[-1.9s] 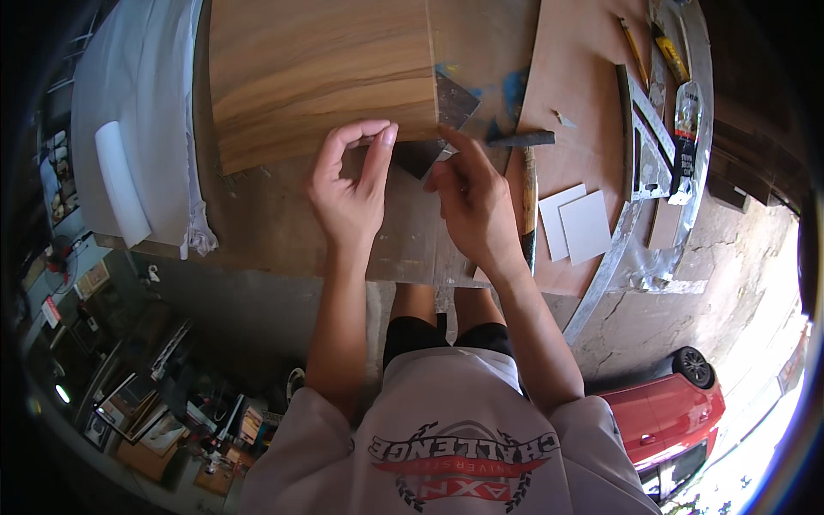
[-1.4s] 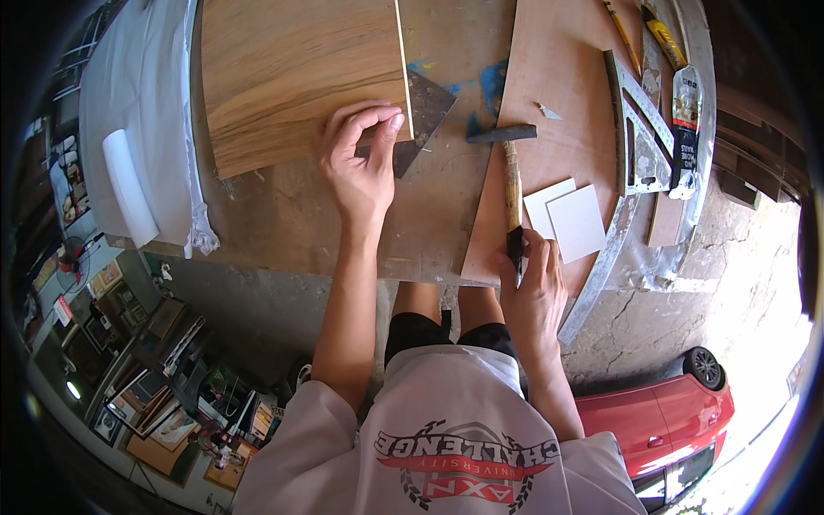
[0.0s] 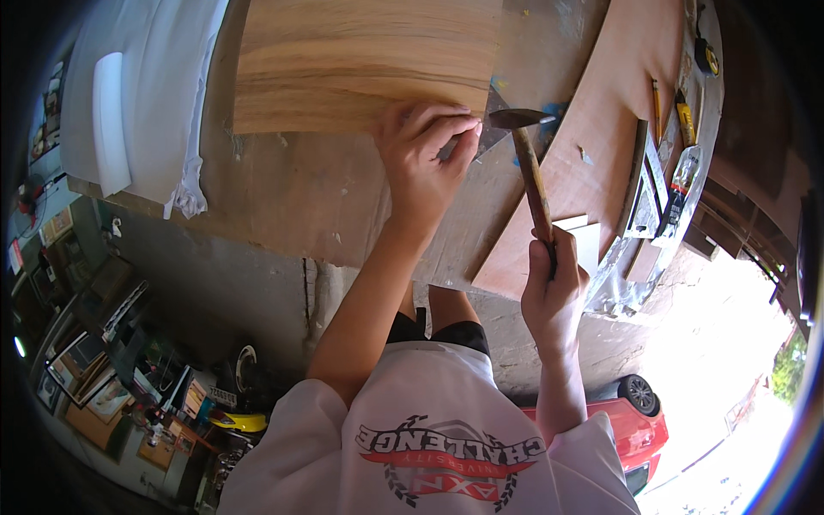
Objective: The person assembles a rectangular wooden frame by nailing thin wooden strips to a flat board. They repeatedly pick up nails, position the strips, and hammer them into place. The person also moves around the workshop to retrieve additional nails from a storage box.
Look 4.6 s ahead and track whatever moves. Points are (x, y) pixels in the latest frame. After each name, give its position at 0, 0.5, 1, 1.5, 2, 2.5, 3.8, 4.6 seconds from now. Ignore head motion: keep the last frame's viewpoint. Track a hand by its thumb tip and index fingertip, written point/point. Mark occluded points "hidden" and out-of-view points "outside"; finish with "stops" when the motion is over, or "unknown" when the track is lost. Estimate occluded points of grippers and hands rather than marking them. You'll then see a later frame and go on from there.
wooden frame with plywood backing: (367, 49) (361, 54) (363, 52) (363, 56) (364, 55) (366, 49) (368, 43) (363, 19)
hammer with wooden handle: (533, 180) (548, 177) (566, 190) (541, 186) (614, 187) (590, 211) (640, 293) (542, 228)
left hand: (475, 131)/(473, 126) (480, 131)/(480, 125) (481, 132)/(479, 127) (453, 147)/(461, 128) (447, 153)/(459, 128) (448, 154)/(461, 129) (452, 141)/(449, 134) (393, 165)/(379, 141)
right hand: (538, 244)/(542, 234) (548, 241)/(551, 232) (544, 244)/(548, 234) (545, 250)/(551, 237) (560, 251)/(559, 243) (544, 252)/(550, 252) (556, 278)/(550, 273) (534, 279)/(542, 276)

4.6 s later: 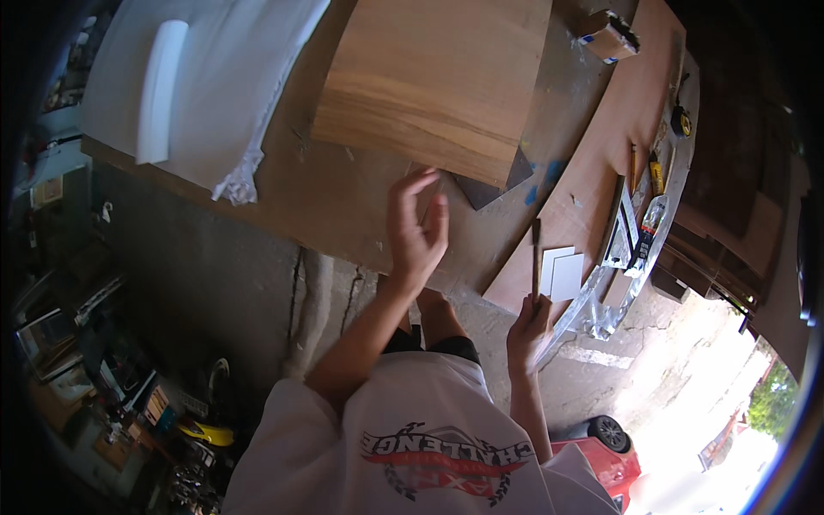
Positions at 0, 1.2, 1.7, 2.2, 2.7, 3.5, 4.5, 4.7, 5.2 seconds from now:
wooden frame with plywood backing: (438, 75) (597, 158) (598, 163) (416, 257) (362, 268) (337, 151) (235, 158) (225, 168) (266, 171)
hammer with wooden handle: (537, 257) (521, 279) stops
left hand: (439, 192)/(432, 172) (468, 351)/(506, 394) (228, 391)/(225, 331) (174, 409)/(132, 359) (156, 412)/(125, 396) (179, 279)/(195, 259) (169, 302)/(175, 288) (174, 313)/(178, 297) (204, 349)/(223, 324)
right hand: (529, 299)/(535, 297) (690, 314)/(674, 249) (621, 332)/(621, 297) (532, 351)/(536, 304) (503, 330)/(489, 298) (363, 373)/(377, 327) (287, 351)/(285, 282) (281, 328)/(278, 256) (349, 300)/(347, 233)

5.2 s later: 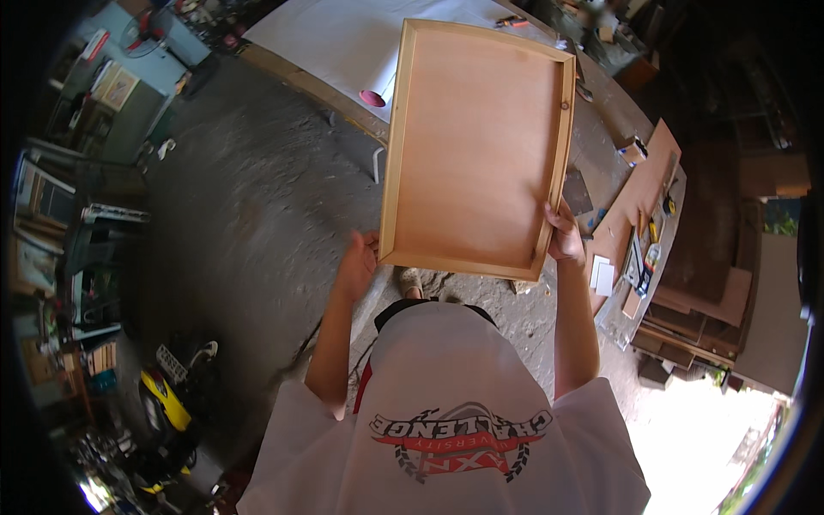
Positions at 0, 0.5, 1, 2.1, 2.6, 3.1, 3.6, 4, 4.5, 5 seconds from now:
wooden frame with plywood backing: (479, 148) (488, 204) (447, 216) (426, 124) (494, 90) (561, 128) (567, 154) stops
dark square metal plate: (575, 191) (575, 191) (575, 191) (567, 190) (554, 197) (551, 220) (544, 226) (542, 225) (549, 218) (549, 218)
left hand: (366, 232)/(386, 227) (416, 315)/(400, 284) (315, 291)/(328, 257) (355, 181)/(364, 168) (411, 84)/(408, 90) (516, 110)/(514, 119) (536, 142)/(531, 152) (547, 160)/(532, 172) (486, 155)/(489, 137) (473, 161)/(477, 144)
right hand: (543, 204)/(538, 183) (540, 249)/(530, 223) (518, 251)/(500, 228) (549, 208)/(582, 191) (529, 216)/(563, 198) (519, 227)/(559, 230) (516, 234)/(559, 242) (519, 231)/(558, 243) (516, 224)/(529, 215) (499, 174)/(513, 159)

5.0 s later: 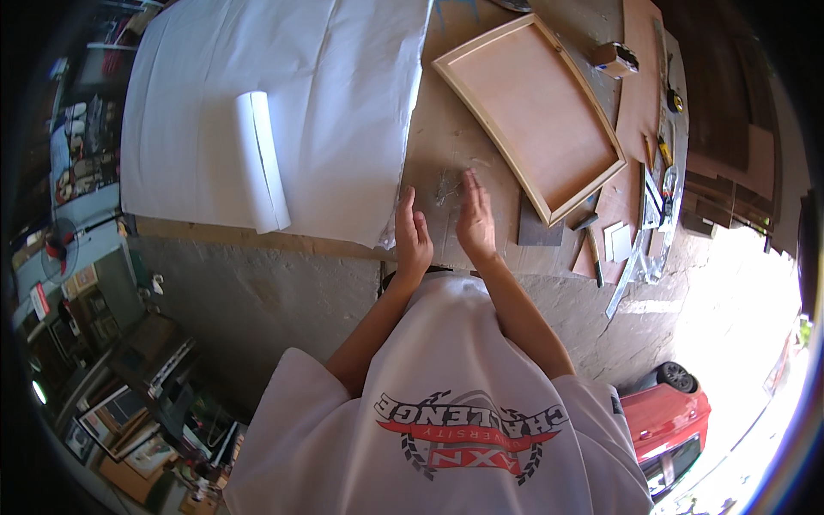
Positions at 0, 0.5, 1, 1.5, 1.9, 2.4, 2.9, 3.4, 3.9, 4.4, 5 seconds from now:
bunch of small nails: (447, 187) (443, 192) (441, 204) (431, 225) (423, 234) (424, 229) (444, 214) (423, 230) (424, 234) (429, 222) (417, 231)
left hand: (422, 213)/(415, 187) (416, 224)/(417, 212) (417, 202)/(442, 200) (419, 203)/(441, 210) (411, 208)/(434, 216) (414, 207)/(435, 211) (430, 191)/(445, 195) (413, 206)/(433, 213) (416, 210)/(436, 216) (420, 199)/(439, 205) (409, 210)/(428, 215)
right hand: (460, 198)/(466, 169) (451, 207)/(440, 192) (446, 208)/(441, 197) (445, 200)/(429, 184) (468, 205)/(450, 186) (461, 209)/(455, 202) (457, 207)/(452, 192) (460, 211)/(443, 189) (463, 208)/(461, 204) (471, 208)/(473, 192) (451, 219)/(449, 209)

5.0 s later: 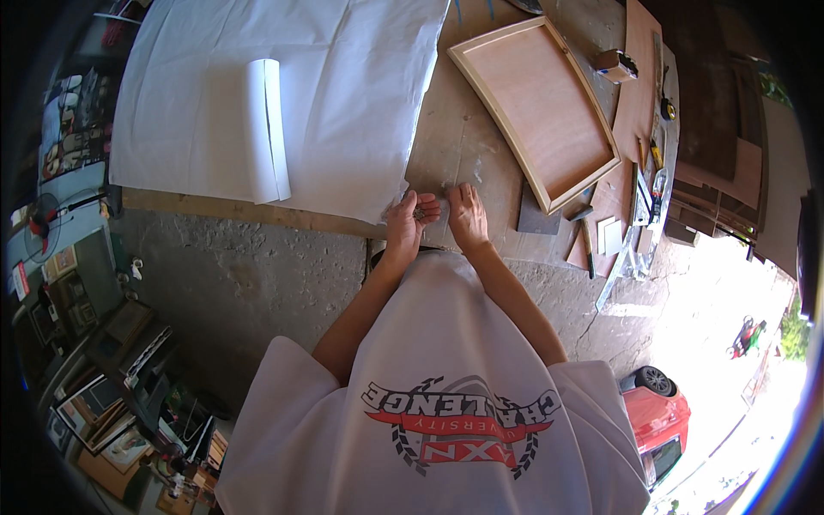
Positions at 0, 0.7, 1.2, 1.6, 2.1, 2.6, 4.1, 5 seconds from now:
bunch of small nails: (421, 211) (422, 198) (403, 196) (509, 131) (613, 56) hidden hidden hidden
small cardboard nail box: (615, 66) (615, 66) (615, 66) (615, 66) (615, 66) (615, 66) (621, 177) (677, 283)
black and silver glue tube: (657, 196) (657, 196) (657, 196) (657, 196) (657, 196) (657, 196) (689, 281) (669, 317)
left hand: (412, 190)/(430, 197) (409, 174)/(429, 181) (390, 175)/(411, 179) (507, 106)/(523, 117) (622, 48)/(621, 54) (620, 61)/(613, 58) (621, 196)/(619, 158) (676, 299)/(675, 275)
right hand: (452, 203)/(450, 194) (474, 199)/(473, 191) (471, 199)/(472, 194) (522, 263)/(524, 267) (515, 318)/(512, 320) (608, 284)/(603, 294) (686, 289)/(686, 287) (669, 316)/(668, 317)

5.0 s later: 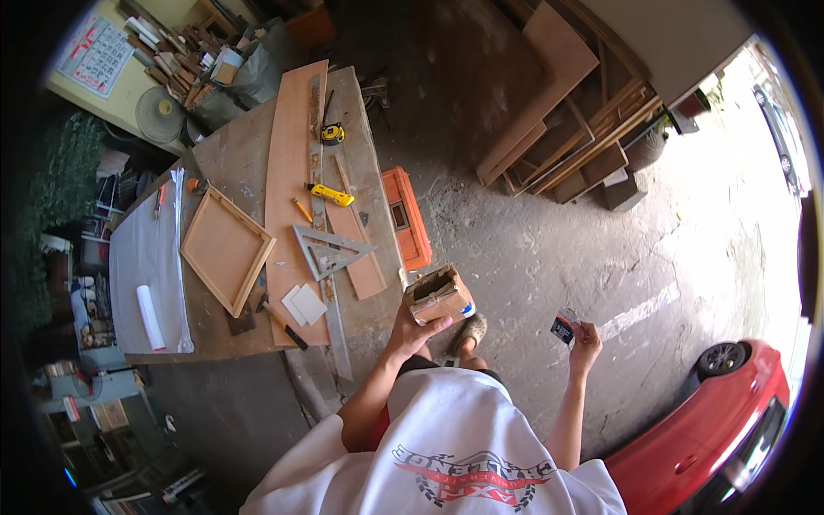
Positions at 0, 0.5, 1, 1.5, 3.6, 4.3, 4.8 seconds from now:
small cardboard nail box: (439, 296) (443, 193) (405, 79) (357, 33) outside outside outside
black and silver glue tube: (566, 328) (549, 196) (487, 72) outside hidden hidden hidden
left hand: (449, 320)/(434, 287) (455, 199)/(438, 188) (414, 79)/(395, 79) (363, 27)/(350, 37) outside outside outside
right hand: (577, 325)/(578, 326) (557, 196)/(560, 197) (495, 71)/(499, 71) outside outside outside outside

